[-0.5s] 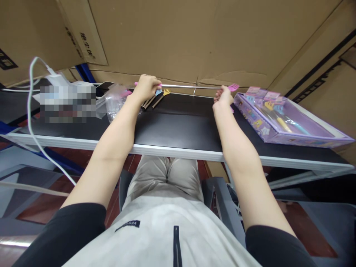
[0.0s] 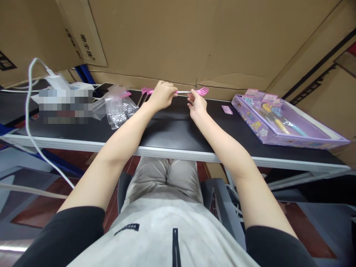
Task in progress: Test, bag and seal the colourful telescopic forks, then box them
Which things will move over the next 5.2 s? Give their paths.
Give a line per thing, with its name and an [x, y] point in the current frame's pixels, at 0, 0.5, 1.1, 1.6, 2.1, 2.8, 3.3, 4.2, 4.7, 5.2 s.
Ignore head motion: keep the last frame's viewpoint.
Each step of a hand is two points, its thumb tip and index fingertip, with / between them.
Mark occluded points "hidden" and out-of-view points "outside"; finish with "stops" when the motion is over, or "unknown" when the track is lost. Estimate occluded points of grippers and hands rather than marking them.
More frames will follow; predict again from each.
pink telescopic fork: [184, 92] [185, 93] [187, 95] [190, 104] [196, 107] [191, 107] [188, 105] stops
left hand: [174, 95]/[177, 99] [175, 98]/[177, 101] [181, 102]/[179, 105] [186, 113]/[185, 111] [188, 125]/[195, 116] [188, 123]/[192, 114] [189, 118]/[189, 111] [179, 111]/[179, 106] [165, 94]/[165, 96] [144, 98]/[134, 89]
right hand: [192, 89]/[190, 93] [190, 83]/[188, 92] [188, 83]/[189, 92] [193, 87]/[195, 94] [199, 100]/[198, 101] [193, 104]/[193, 102] [192, 105]/[191, 102] [191, 109]/[191, 105] stops

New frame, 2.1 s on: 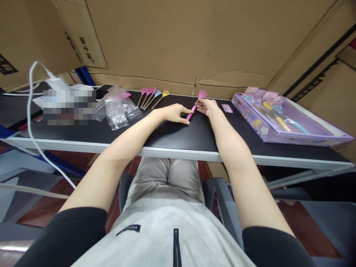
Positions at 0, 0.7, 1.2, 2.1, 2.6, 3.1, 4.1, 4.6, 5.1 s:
pink telescopic fork: [195, 106] [190, 106] [187, 104] stops
clear plastic sleeve bag: [127, 107] [127, 107] [127, 107] [127, 107] [127, 107] [122, 104] [122, 99] [132, 78] [142, 81]
left hand: [188, 124]/[194, 115] [188, 123]/[191, 113] [188, 117]/[189, 110] [178, 110]/[179, 106] [164, 93]/[164, 96] [143, 98]/[133, 90] [144, 92]/[136, 80] [134, 85]/[122, 66] unknown
right hand: [198, 99]/[198, 100] [192, 103]/[192, 101] [191, 104]/[190, 101] [190, 108]/[190, 104] stops

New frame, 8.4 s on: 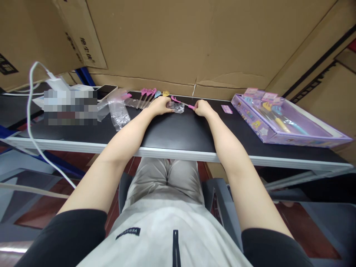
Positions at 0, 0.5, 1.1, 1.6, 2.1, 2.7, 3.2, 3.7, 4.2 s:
pink telescopic fork: [186, 105] [192, 94] [191, 101] [190, 101] [189, 102] [185, 101] [188, 100] [193, 97] [194, 97]
left hand: [173, 112]/[169, 108] [171, 111]/[166, 107] [170, 111]/[166, 105] [171, 112]/[167, 105] [173, 113]/[170, 105] [173, 115]/[172, 102] [161, 110]/[156, 105] stops
right hand: [192, 109]/[193, 110] [196, 100]/[200, 99] [195, 102]/[199, 100] [195, 101]/[198, 100] [195, 102]/[196, 101] [192, 103]/[191, 100] [193, 102]/[195, 100] [198, 98]/[203, 97] [200, 98]/[204, 97]

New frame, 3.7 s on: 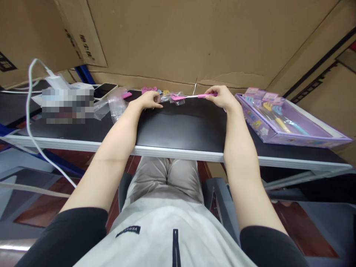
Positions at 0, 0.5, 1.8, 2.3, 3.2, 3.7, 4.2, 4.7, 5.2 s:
pink telescopic fork: [194, 96] [195, 97] [196, 97] [189, 99] [159, 106] [162, 99] [174, 106] [177, 110] [177, 110]
clear plastic sleeve bag: [155, 100] [156, 101] [153, 101] [158, 104] [156, 106] [160, 98] [174, 107] [177, 111] [177, 111]
left hand: [162, 109]/[157, 103] [162, 109]/[158, 103] [165, 110]/[158, 103] [170, 112]/[165, 104] [172, 108]/[172, 109] [174, 102]/[176, 103] [179, 110]/[187, 108] [158, 107]/[164, 102] [171, 106]/[174, 107]
right hand: [199, 98]/[204, 97] [201, 97]/[205, 96] [198, 98]/[203, 96] [193, 99]/[197, 98] [173, 104]/[167, 90] [173, 102]/[166, 89] [193, 94]/[189, 95] [193, 111]/[191, 106] [185, 116]/[182, 109]

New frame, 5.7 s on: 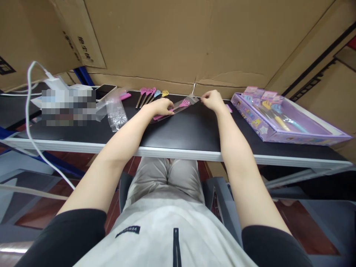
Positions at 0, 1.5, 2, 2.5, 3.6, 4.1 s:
pink telescopic fork: [172, 111] [164, 112] [165, 112] [161, 113] [150, 115] [150, 114]
clear plastic sleeve bag: [174, 109] [168, 111] [167, 111] [164, 112] [155, 114] [154, 113]
small pink label card: [229, 109] hidden hidden [218, 95] [196, 104] [197, 105]
left hand: [173, 114]/[174, 110] [159, 116]/[162, 114] [160, 116]/[162, 114] [171, 107]/[172, 104] [186, 111]/[191, 110] [186, 115]/[190, 109]

